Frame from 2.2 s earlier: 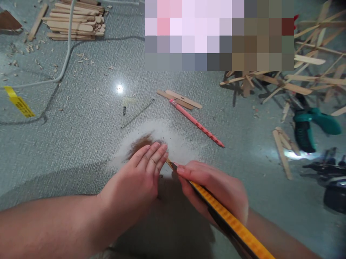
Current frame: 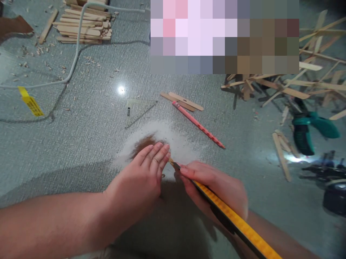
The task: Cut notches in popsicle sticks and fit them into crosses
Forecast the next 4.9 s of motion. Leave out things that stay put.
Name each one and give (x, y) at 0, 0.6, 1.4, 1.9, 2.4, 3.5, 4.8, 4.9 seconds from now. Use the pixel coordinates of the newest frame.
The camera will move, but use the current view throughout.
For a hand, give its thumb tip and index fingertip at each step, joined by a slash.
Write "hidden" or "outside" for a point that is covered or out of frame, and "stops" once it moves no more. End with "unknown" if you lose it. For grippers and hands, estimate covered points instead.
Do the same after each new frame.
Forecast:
yellow and black utility knife: (226, 214) (224, 215) (228, 213) (226, 213) (224, 216) (238, 221) (230, 209) (229, 208)
left hand: (163, 195)/(168, 154) (164, 196)/(167, 154) (164, 196)/(167, 155) (164, 196)/(167, 154) (164, 190)/(167, 154) (164, 166)/(160, 164) (164, 170)/(186, 151) (163, 170)/(186, 151)
right hand: (187, 177)/(178, 178) (184, 176)/(177, 178) (186, 176)/(181, 179) (184, 177)/(178, 178) (185, 176)/(178, 178) (188, 175)/(183, 174) (186, 172)/(180, 171) (186, 172)/(179, 172)

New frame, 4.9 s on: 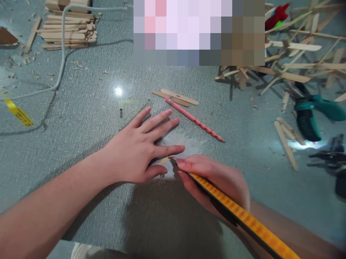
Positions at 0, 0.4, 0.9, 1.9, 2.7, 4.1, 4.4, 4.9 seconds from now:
yellow and black utility knife: (230, 207) (229, 207) (227, 209) (227, 222) (230, 206) (219, 221) (234, 216) (228, 215)
left hand: (162, 171)/(183, 149) (163, 171)/(183, 150) (163, 171)/(183, 150) (164, 164)/(181, 147) (164, 167)/(180, 143) (163, 162)/(181, 145) stops
right hand: (184, 171)/(175, 172) (182, 172)/(176, 173) (182, 171)/(176, 172) (181, 176)/(173, 178) (180, 169)/(174, 170) (175, 174)/(179, 193) (178, 170)/(173, 177) (175, 169)/(169, 172)

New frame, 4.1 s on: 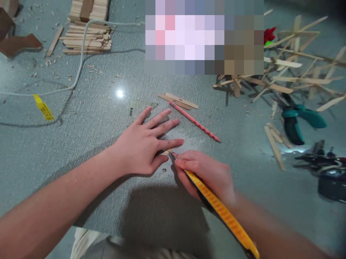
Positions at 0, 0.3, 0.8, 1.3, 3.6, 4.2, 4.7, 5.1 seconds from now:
yellow and black utility knife: (216, 206) (227, 198) (222, 197) (221, 209) hidden (268, 157) (262, 143) (283, 125)
wooden popsicle stick: (167, 153) (167, 153) (167, 153) (165, 150) (169, 145) (175, 140) (189, 165) (181, 165)
left hand: (166, 158)/(184, 143) (167, 160)/(184, 143) (167, 160)/(183, 143) (164, 156)/(181, 140) (165, 156)/(159, 146) (157, 147)/(157, 149) (165, 170)/(166, 168) (160, 162)/(169, 161)
right hand: (177, 168)/(181, 184) (181, 164)/(177, 168) (178, 163)/(173, 164) (177, 168)/(175, 171) unknown

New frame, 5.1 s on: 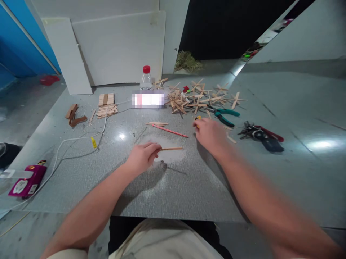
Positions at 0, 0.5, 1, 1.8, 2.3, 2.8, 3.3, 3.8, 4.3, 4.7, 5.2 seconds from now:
yellow and black utility knife: (199, 120) (208, 128) stops
wooden popsicle stick: (168, 149) (158, 147) (156, 144) (156, 140) (158, 140) (160, 141) (159, 141) (157, 142) (159, 142) (154, 141) (155, 141)
wooden popsicle stick: (159, 123) (158, 123) (166, 117) (165, 143) (167, 144) (168, 145) stops
left hand: (157, 150)/(162, 150) (156, 145)/(157, 146) (150, 138)/(149, 138) (159, 143)/(156, 141) (160, 145)/(158, 144) (162, 147)/(160, 143) (161, 145)/(158, 142) (163, 146)/(160, 144) (163, 147)/(160, 144) (160, 144)/(156, 143) (161, 145)/(157, 144)
right hand: (196, 128)/(190, 128) (160, 125)/(161, 121) (163, 121)/(164, 119) (164, 147)/(160, 147) (165, 148)/(160, 149) (166, 149)/(161, 150) (167, 149)/(163, 150) (164, 151)/(160, 150) (166, 151)/(158, 149) (171, 152)/(164, 147) (170, 147)/(162, 147)

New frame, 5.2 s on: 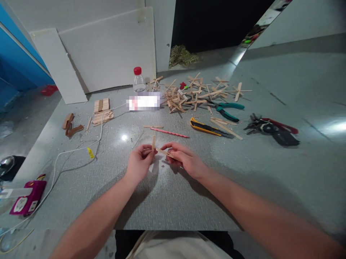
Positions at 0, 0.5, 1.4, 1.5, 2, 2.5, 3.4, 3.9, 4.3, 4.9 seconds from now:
wooden popsicle stick: (153, 147) (157, 147) (157, 148) (158, 147) (160, 148) (160, 149) (154, 144) (156, 145) (161, 147) hidden
wooden popsicle stick: (166, 153) (164, 153) (164, 153) (164, 153) (166, 153) (166, 153) (168, 151) (169, 145) (173, 148) (166, 154)
left hand: (159, 151)/(155, 150) (162, 153)/(159, 151) (161, 154)/(161, 153) (161, 155)/(161, 154) (160, 156)/(163, 150) (160, 156)/(163, 153) (157, 149)/(157, 146) (162, 150)/(159, 148) (162, 152)/(161, 152) (147, 147)/(148, 145)
right hand: (169, 152)/(161, 153) (162, 155)/(156, 154) (163, 155)/(158, 159) (164, 155)/(159, 160) (167, 155)/(163, 163) (167, 155)/(165, 164) (166, 153)/(161, 154) (169, 147)/(166, 148) (167, 151)/(168, 148) (174, 157)/(173, 158)

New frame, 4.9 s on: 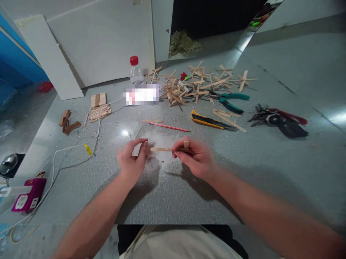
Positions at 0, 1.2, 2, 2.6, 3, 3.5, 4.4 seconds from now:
wooden popsicle stick: hidden hidden (160, 151) (161, 155) (160, 154) (158, 151) (156, 145)
wooden popsicle stick: (164, 150) (175, 136) (171, 152) (173, 157) (172, 158) (172, 156) (167, 153)
left hand: (145, 143)/(146, 141) (158, 157)/(156, 149) (158, 155)/(162, 154) (156, 154)/(160, 155) (156, 156)/(161, 157) (157, 157)/(162, 156) (160, 152)/(158, 146)
right hand: (173, 152)/(172, 153) (180, 136)/(180, 138) (173, 155)/(170, 156) (169, 159)/(164, 159) (169, 159)/(165, 159) (165, 158)/(166, 156) (167, 157)/(155, 153)

